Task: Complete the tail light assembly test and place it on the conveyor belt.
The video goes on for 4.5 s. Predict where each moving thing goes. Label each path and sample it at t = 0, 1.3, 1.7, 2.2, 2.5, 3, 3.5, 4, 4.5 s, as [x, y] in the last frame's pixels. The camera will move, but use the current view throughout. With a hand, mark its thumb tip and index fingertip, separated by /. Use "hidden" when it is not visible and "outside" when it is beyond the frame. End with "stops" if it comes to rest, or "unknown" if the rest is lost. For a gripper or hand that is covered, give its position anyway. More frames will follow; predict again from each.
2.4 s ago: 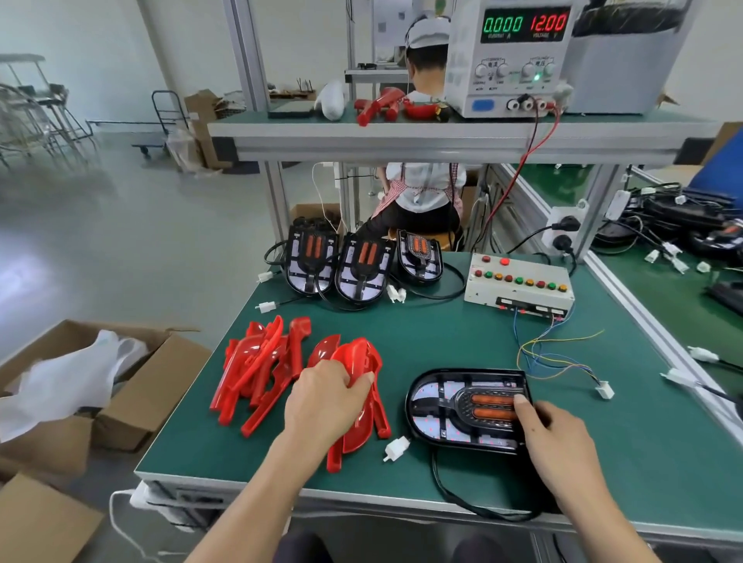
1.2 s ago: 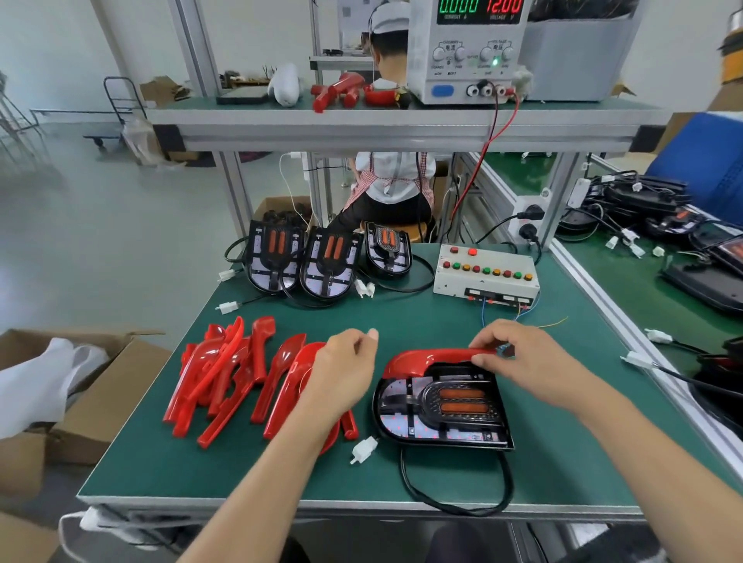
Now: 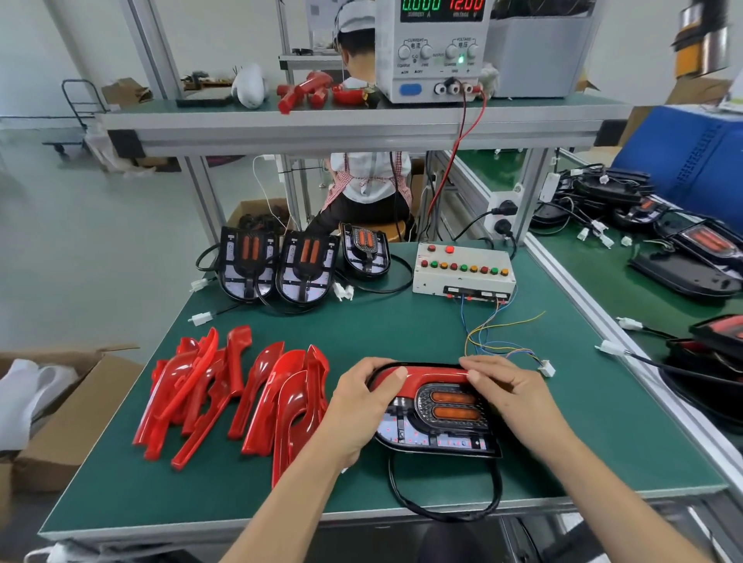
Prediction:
left hand: [402, 369]/[402, 366] [382, 364]/[398, 377] [390, 370]/[398, 371] [386, 377]/[394, 377] [384, 376]/[391, 378] [386, 371]/[393, 369] [389, 372]/[394, 369] [403, 376]/[400, 363] [399, 375]/[398, 364]
right hand: [465, 379]/[458, 366] [470, 370]/[463, 354] [472, 370]/[465, 357] [474, 364]/[464, 353] [461, 373]/[466, 350] [479, 372]/[462, 358] [460, 362]/[458, 354] [386, 363]/[379, 364] [381, 362]/[375, 365]

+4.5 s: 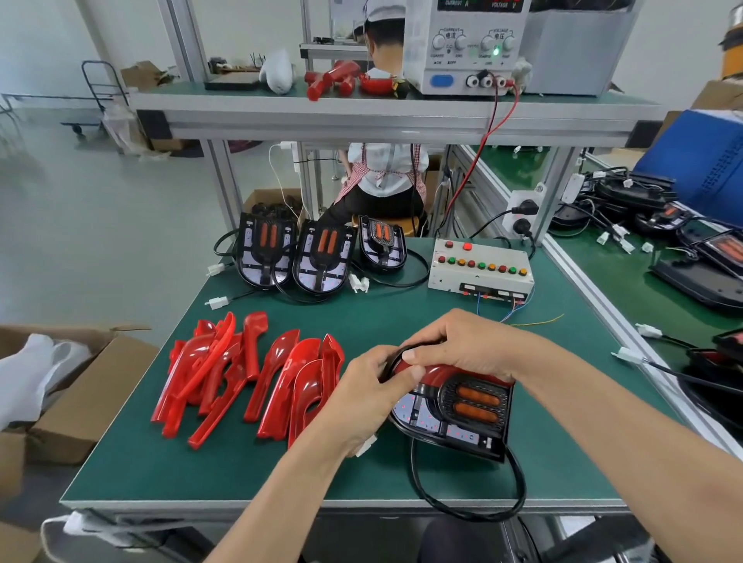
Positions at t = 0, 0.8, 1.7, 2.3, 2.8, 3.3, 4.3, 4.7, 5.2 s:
black tail light housing with cable: [453, 406] [457, 409] [438, 403] [441, 403] [439, 399] [438, 396] [453, 393] [445, 398] [447, 398]
curved red lens cover: [449, 374] [461, 376] [464, 386] [468, 388] [466, 387] [464, 383] [472, 381] [463, 384] [466, 386]
left hand: [417, 369]/[415, 357] [418, 360]/[421, 361] [441, 360]/[423, 349] [454, 356]/[425, 346] [450, 354]/[426, 344] [436, 346]/[421, 347] [349, 329]/[346, 331] [262, 350]/[260, 358] [267, 351]/[257, 354]
right hand: [401, 354]/[393, 357] [407, 346]/[419, 369] [419, 333]/[410, 348] [427, 336]/[415, 355] [430, 324]/[413, 349] [445, 349]/[432, 353] [447, 356]/[447, 376] [437, 350]/[438, 379] [438, 354]/[443, 381]

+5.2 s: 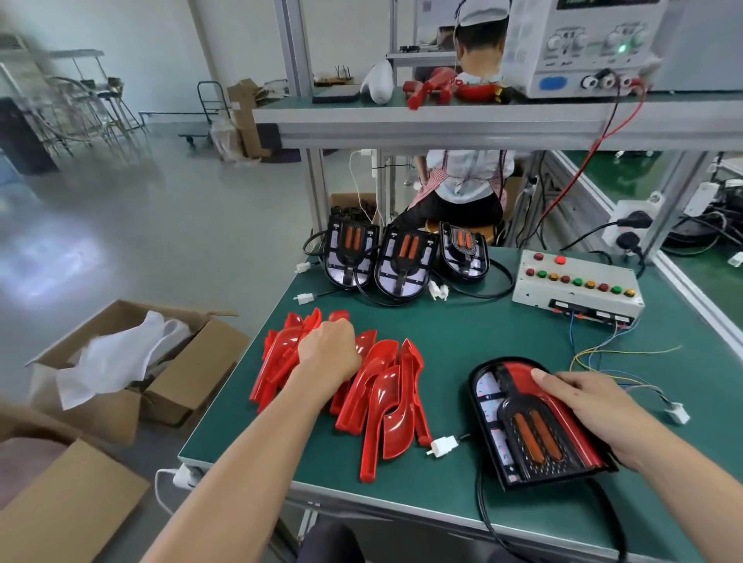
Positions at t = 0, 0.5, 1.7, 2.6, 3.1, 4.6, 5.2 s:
black tail light housing with cable: [535, 423] [534, 424] [540, 418] [539, 415] [544, 395] [557, 416] [555, 416]
curved red lens cover: [560, 412] [559, 413] [564, 410] [566, 408] [579, 395] [597, 419] [594, 418]
curved red lens cover: [337, 325] [338, 329] [504, 394] [504, 389] [511, 374] [521, 388] [520, 390]
left hand: [350, 349]/[341, 351] [335, 346]/[330, 343] [516, 423]/[491, 446] [513, 416]/[489, 436] [524, 392]/[511, 408] [521, 412]/[527, 422] [517, 422]/[522, 418]
right hand: [527, 373]/[531, 403] [528, 373]/[529, 401] [545, 374]/[541, 390] [551, 371]/[545, 385] [575, 364]/[554, 371] [526, 326]/[531, 348] [520, 332]/[521, 335]

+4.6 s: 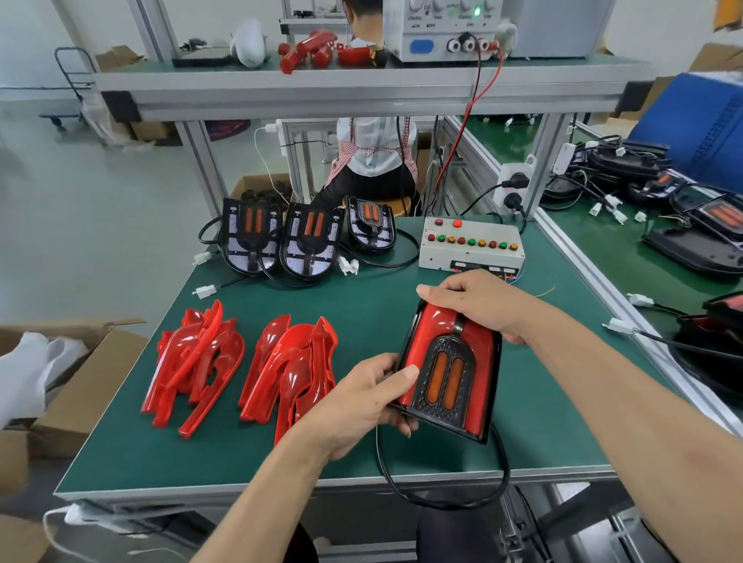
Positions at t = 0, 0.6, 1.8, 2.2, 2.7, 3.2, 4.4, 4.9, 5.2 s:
black tail light housing with cable: [449, 366] [447, 366] [448, 367] [443, 353] [447, 359] [451, 358] [469, 353] [481, 360] [536, 385]
curved red lens cover: [481, 362] [478, 362] [479, 358] [476, 346] [479, 351] [487, 350] [504, 348] [519, 355] [572, 398]
curved red lens cover: [419, 346] [418, 348] [419, 346] [414, 334] [417, 341] [420, 340] [441, 334] [454, 337] [514, 352]
left hand: [416, 368]/[425, 376] [415, 379]/[421, 374] [412, 379]/[423, 377] [409, 363]/[421, 368] [412, 373]/[422, 372] [416, 378]/[429, 375] [432, 375]/[444, 361] [443, 374]/[452, 365] [423, 348]/[436, 347]
right hand: [416, 287]/[427, 308] [411, 294]/[416, 297] [436, 305]/[427, 313] [437, 290]/[428, 296] [434, 306]/[429, 298] [453, 300]/[440, 290] [465, 287]/[455, 287] [485, 292]/[477, 295] [572, 331]/[558, 337]

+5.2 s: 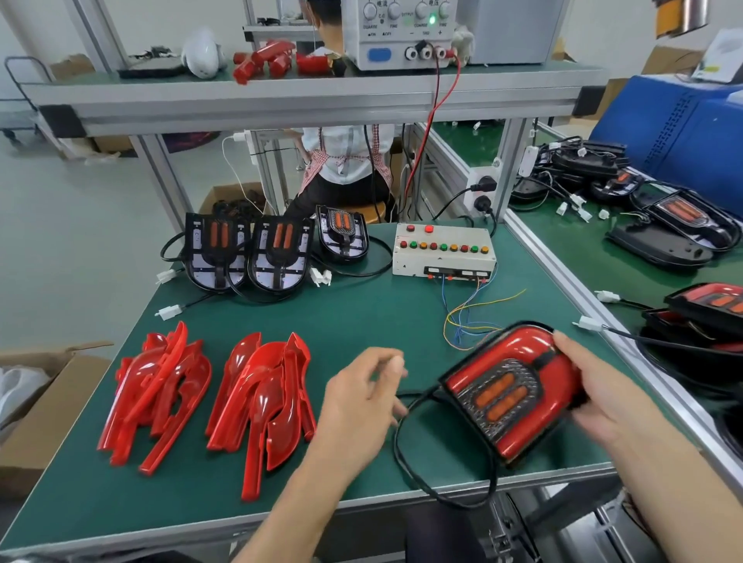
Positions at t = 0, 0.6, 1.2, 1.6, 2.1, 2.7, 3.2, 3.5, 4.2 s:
black tail light housing with cable: [511, 391] [536, 400] [544, 419] stops
curved red lens cover: [546, 403] [568, 415] [576, 429] stops
curved red lens cover: [488, 359] [520, 368] [522, 374] stops
white test connector with coloured wires: hidden [527, 343] [527, 343] [527, 342] [526, 341] [497, 286] [482, 291] [487, 297] [494, 308]
left hand: [396, 361]/[408, 360] [397, 360]/[405, 331] [460, 328]/[464, 319] [446, 289]/[461, 294] [520, 334]/[509, 333] [488, 288]/[489, 291] [475, 287]/[479, 290] [478, 292]/[481, 295] [484, 308]/[497, 301]
right hand: [543, 334]/[530, 340] [578, 356]/[574, 386] [505, 338]/[497, 329] [472, 328]/[471, 332] [539, 294]/[520, 310] [517, 300]/[519, 302] [499, 307]/[505, 306] [496, 310]/[504, 308] [498, 320]/[508, 314]

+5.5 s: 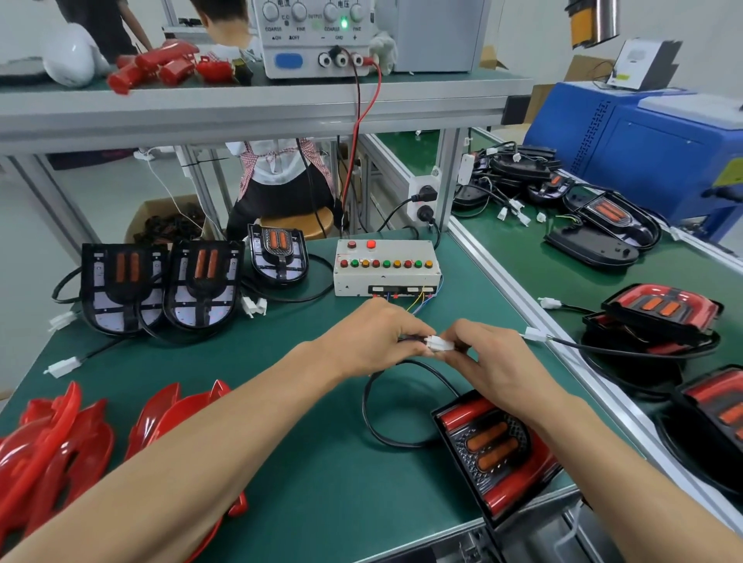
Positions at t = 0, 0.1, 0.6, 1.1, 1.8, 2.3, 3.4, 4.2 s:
black tail light housing with cable: [497, 453] [497, 453] [499, 445] [479, 451] [473, 451] [476, 450] [474, 452] [470, 434]
curved red lens cover: [529, 471] [529, 471] [537, 460] [520, 462] [513, 462] [514, 460] [514, 463] [503, 449]
curved red lens cover: [469, 413] [469, 413] [484, 405] [466, 407] [462, 405] [462, 406] [459, 408] [451, 394]
left hand: [427, 346]/[436, 340] [427, 346]/[437, 340] [395, 313]/[396, 314] [404, 299]/[401, 318] [435, 339]/[428, 348] [505, 351]/[512, 335] [340, 293]/[346, 267] [337, 295]/[349, 265]
right hand: [439, 353]/[448, 348] [439, 353]/[450, 348] [556, 399]/[546, 396] [536, 403]/[519, 396] [531, 400]/[518, 401] [536, 400]/[519, 400] [548, 413]/[531, 390] [480, 481]/[467, 490]

